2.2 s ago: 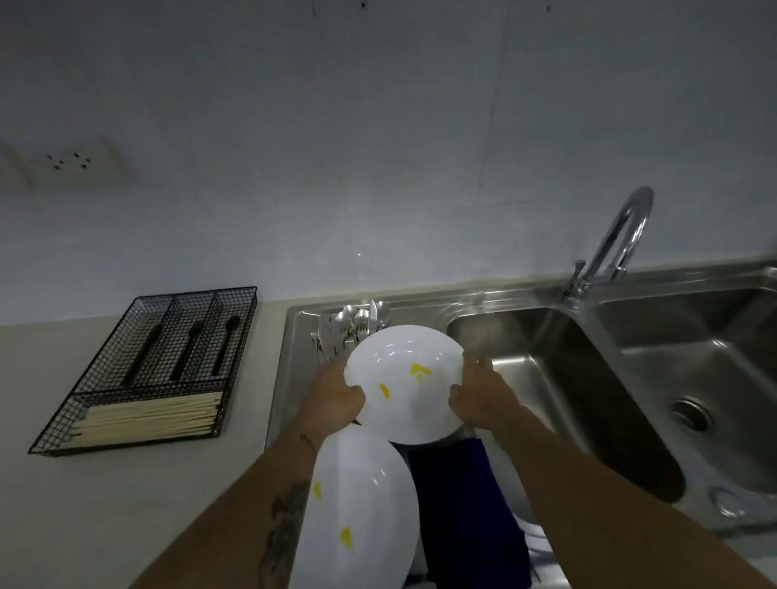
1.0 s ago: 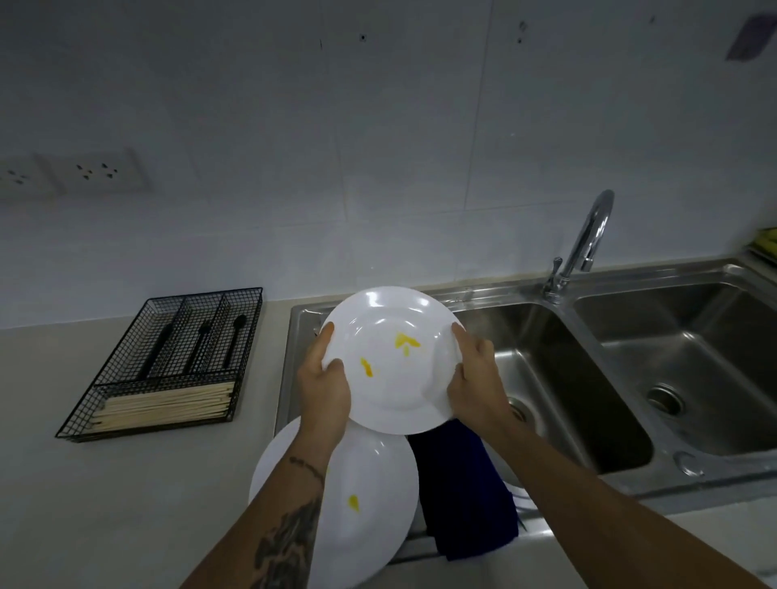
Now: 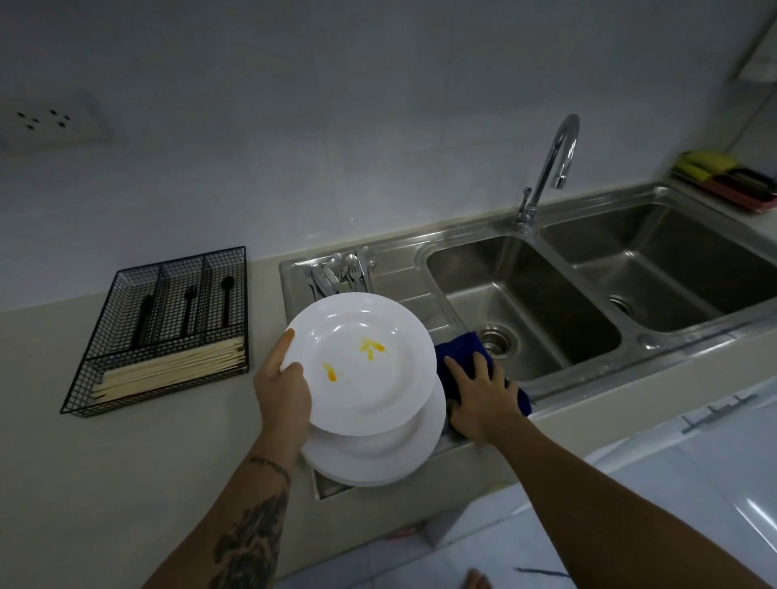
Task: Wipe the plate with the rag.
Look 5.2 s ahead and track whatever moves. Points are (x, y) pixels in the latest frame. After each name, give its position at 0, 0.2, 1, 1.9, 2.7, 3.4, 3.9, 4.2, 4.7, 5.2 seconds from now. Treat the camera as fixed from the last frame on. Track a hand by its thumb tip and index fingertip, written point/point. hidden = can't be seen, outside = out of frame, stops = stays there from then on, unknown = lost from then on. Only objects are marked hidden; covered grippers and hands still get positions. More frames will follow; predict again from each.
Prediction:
white plate: (359, 363) (359, 365) (388, 348) (399, 331) (387, 322) (396, 336) (420, 355) (419, 340) (388, 330) (420, 335)
dark blue rag: (471, 368) (472, 365) (424, 330) (385, 355) (383, 334) (447, 305) (456, 297) (408, 348) (434, 285) (389, 300)
left hand: (297, 373)/(294, 332) (297, 374)/(295, 333) (331, 344)/(323, 304) (326, 328)/(321, 285) (304, 313)/(304, 268) (316, 319)/(328, 268) (339, 305)/(354, 269) (334, 309)/(338, 268) (309, 304)/(312, 263) (333, 309)/(338, 270)
right hand: (443, 396)/(450, 354) (456, 398)/(457, 350) (410, 374)/(414, 332) (381, 385)/(365, 335) (378, 376)/(368, 310) (437, 293)/(452, 234) (459, 322)/(466, 261) (410, 393)/(397, 327) (426, 314)/(434, 258) (377, 327)/(379, 270)

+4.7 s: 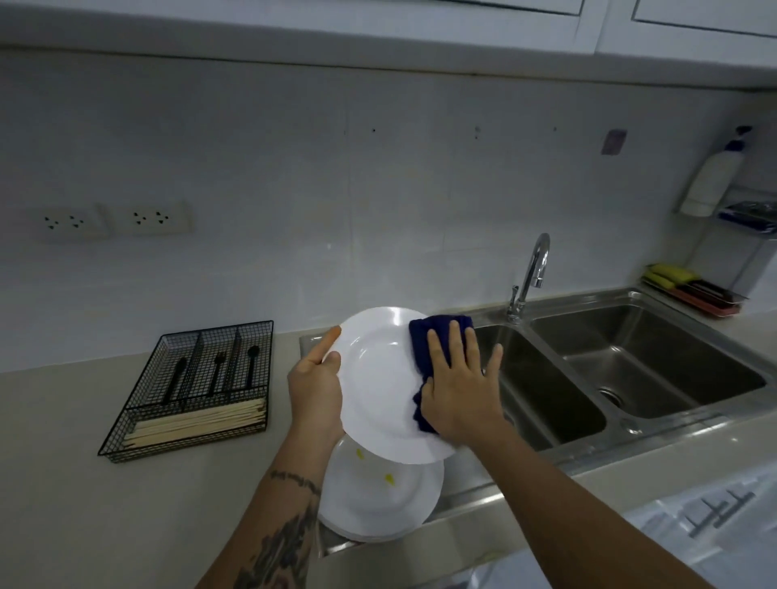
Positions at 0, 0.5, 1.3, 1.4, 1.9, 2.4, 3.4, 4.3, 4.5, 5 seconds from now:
white plate: (398, 385) (423, 391) (389, 355) (395, 354) (404, 342) (414, 392) (411, 364) (427, 336) (411, 351) (404, 354)
dark blue rag: (436, 358) (398, 367) (386, 381) (392, 378) (448, 338) (447, 339) (454, 333) (413, 286) (436, 307) (433, 306)
left hand: (339, 360)/(344, 329) (356, 366)/(363, 335) (330, 346)/(329, 335) (337, 350)/(338, 330) (370, 322)/(386, 302) (388, 330)/(404, 309) (343, 340)/(356, 313) (370, 314)/(386, 292) (359, 325)/(375, 300) (355, 311)/(372, 286)
right hand: (428, 376)/(436, 333) (390, 383)/(393, 339) (396, 413)/(388, 376) (412, 405)/(399, 373) (448, 342)/(436, 313) (449, 367)/(452, 316) (456, 350)/(456, 306) (413, 328)/(401, 283) (443, 314)/(436, 278) (439, 325)/(431, 282)

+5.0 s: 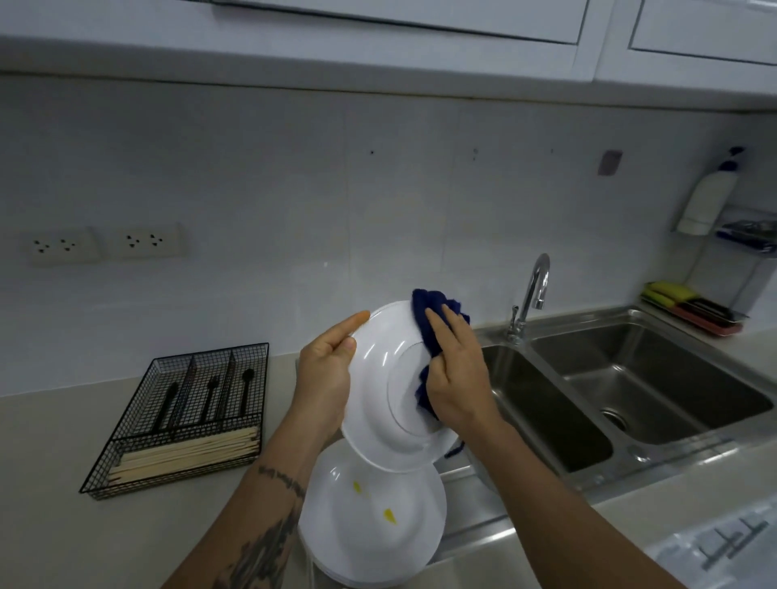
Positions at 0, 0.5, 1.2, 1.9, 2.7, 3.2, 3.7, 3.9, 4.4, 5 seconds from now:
white plate: (404, 386) (387, 362) (396, 378) (337, 406) (138, 511) (143, 567) (151, 570) (146, 576) (146, 577) (119, 579)
dark blue rag: (433, 334) (454, 360) (445, 344) (381, 366) (147, 550) (182, 586) (193, 577) (193, 579) outside (386, 501)
left hand: (353, 340)/(371, 315) (321, 335)/(329, 306) (338, 360)/(334, 325) (299, 371)/(320, 324) (28, 565)/(10, 494) outside outside/(23, 568) outside/(8, 579) outside/(10, 587) (296, 516)/(304, 481)
right hand: (441, 355)/(432, 309) (460, 367)/(454, 320) (451, 387)/(441, 328) (396, 368)/(370, 316) outside/(133, 548) outside/(170, 553) outside/(168, 570) outside/(164, 582) (238, 566)/(220, 534) (402, 461)/(393, 431)

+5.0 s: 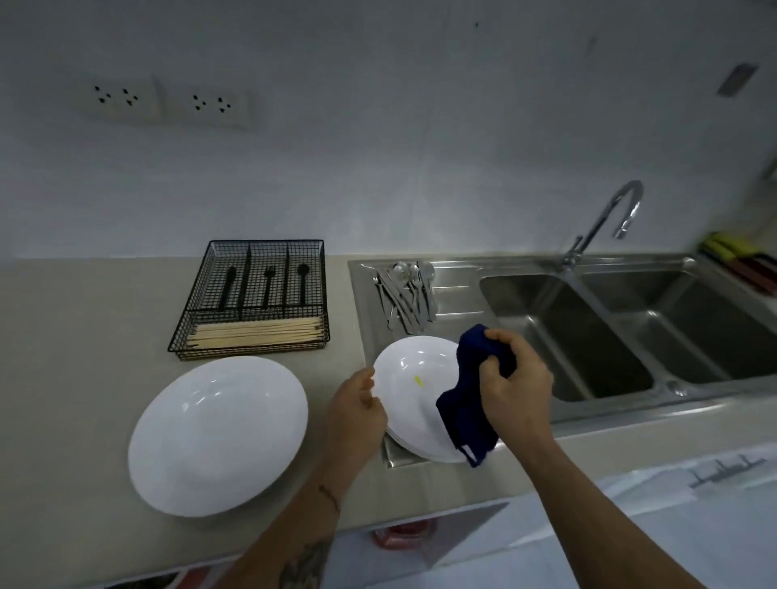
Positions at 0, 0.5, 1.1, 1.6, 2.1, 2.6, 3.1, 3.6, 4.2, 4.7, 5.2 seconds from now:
white plate: (427, 398) (445, 392) (456, 391) (444, 377) (429, 372) (429, 340) (435, 317) (452, 325) (437, 314) (448, 316) (441, 296)
dark blue rag: (472, 393) (448, 403) (449, 400) (443, 382) (426, 389) (444, 330) (434, 307) (461, 261) (468, 260) (419, 301) (410, 287)
left hand: (374, 397)/(380, 369) (382, 395)/(374, 364) (409, 391)/(376, 361) (389, 364)/(375, 338) (384, 351)/(379, 313) (371, 317)/(370, 276) (377, 295)/(371, 254) (393, 285)/(391, 245) (382, 276)/(376, 236) (397, 281)/(396, 249) (386, 257)/(380, 227)
right hand: (491, 361)/(485, 334) (442, 404)/(444, 380) (454, 421)/(445, 376) (451, 400)/(443, 363) (427, 401)/(424, 367) (444, 345)/(447, 305) (428, 348)/(433, 290) (450, 301)/(461, 242) (458, 296)/(470, 246) (410, 326)/(415, 281) (406, 324)/(409, 267)

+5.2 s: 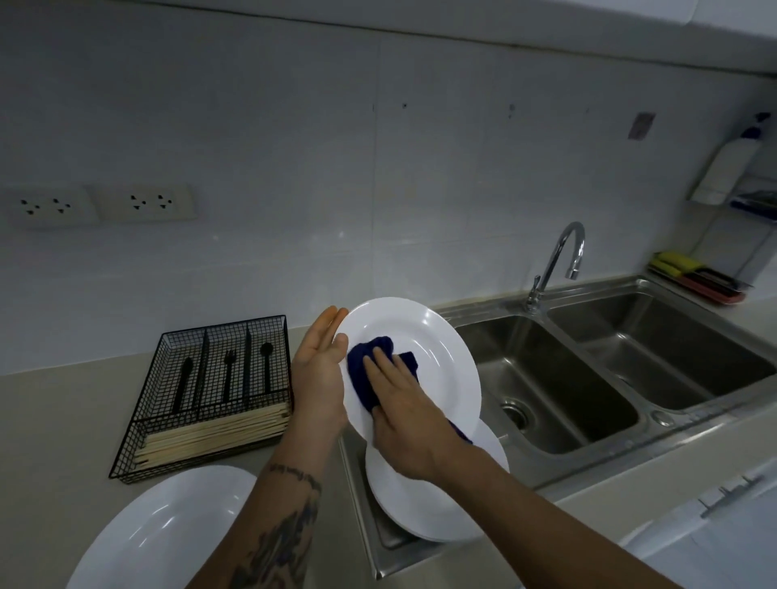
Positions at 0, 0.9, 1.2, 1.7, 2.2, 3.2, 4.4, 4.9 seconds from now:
white plate: (407, 374) (419, 410) (421, 400) (446, 400) (423, 384) (389, 380) (410, 395) (415, 374)
dark blue rag: (373, 369) (423, 323) (439, 316) (457, 326) (442, 337) (425, 353) (456, 339) (466, 336)
left hand: (344, 340)/(335, 310) (362, 344)/(359, 310) (366, 352)/(366, 306) (385, 337)/(379, 296) (363, 331)/(355, 297) (334, 359)/(312, 336) (377, 343)/(375, 306) (358, 332)/(354, 303)
right hand: (374, 410)/(369, 348) (420, 361)/(406, 306) (444, 338)/(437, 289) (435, 363)/(439, 297) (434, 373)/(426, 318) (428, 378)/(417, 339) (455, 375)/(449, 333) (460, 345)/(473, 304)

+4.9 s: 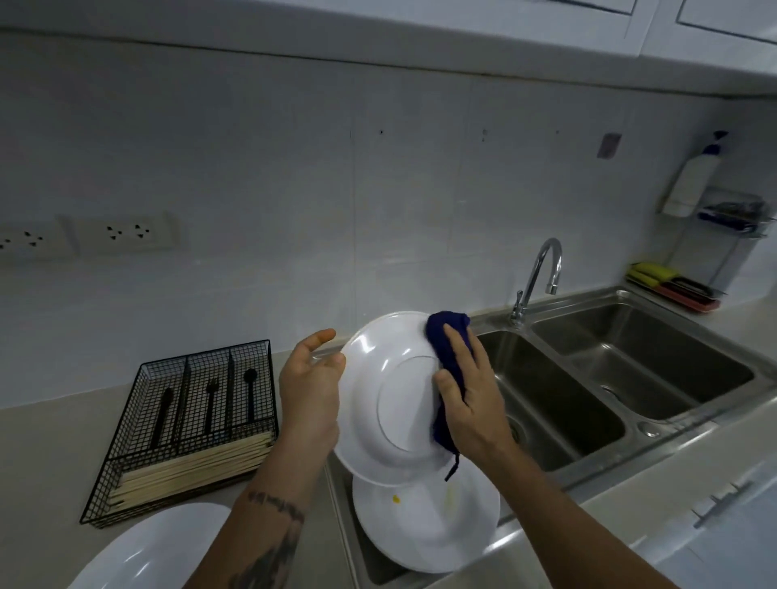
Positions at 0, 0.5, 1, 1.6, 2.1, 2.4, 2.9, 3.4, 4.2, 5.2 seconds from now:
white plate: (398, 398) (400, 371) (402, 341) (400, 388) (410, 392) (427, 401) (432, 392) (356, 416) outside outside
dark blue rag: (448, 358) (467, 357) (419, 384) (411, 341) (435, 354) (437, 338) (471, 343) (386, 390) (275, 535) (310, 534)
left hand: (340, 358)/(335, 329) (349, 345)/(335, 295) (355, 330)/(334, 293) (362, 348)/(357, 309) (377, 357)/(375, 313) (398, 363)/(401, 320) (418, 357)/(425, 314) (317, 385)/(319, 347) outside outside
right hand: (442, 368)/(453, 325) (458, 345)/(468, 302) (427, 434)/(411, 378) (414, 332)/(401, 300) (441, 340)/(431, 307) (443, 346)/(432, 308) (471, 335)/(456, 296) (418, 414)/(385, 372) (317, 576)/(262, 521) (343, 567)/(304, 507)

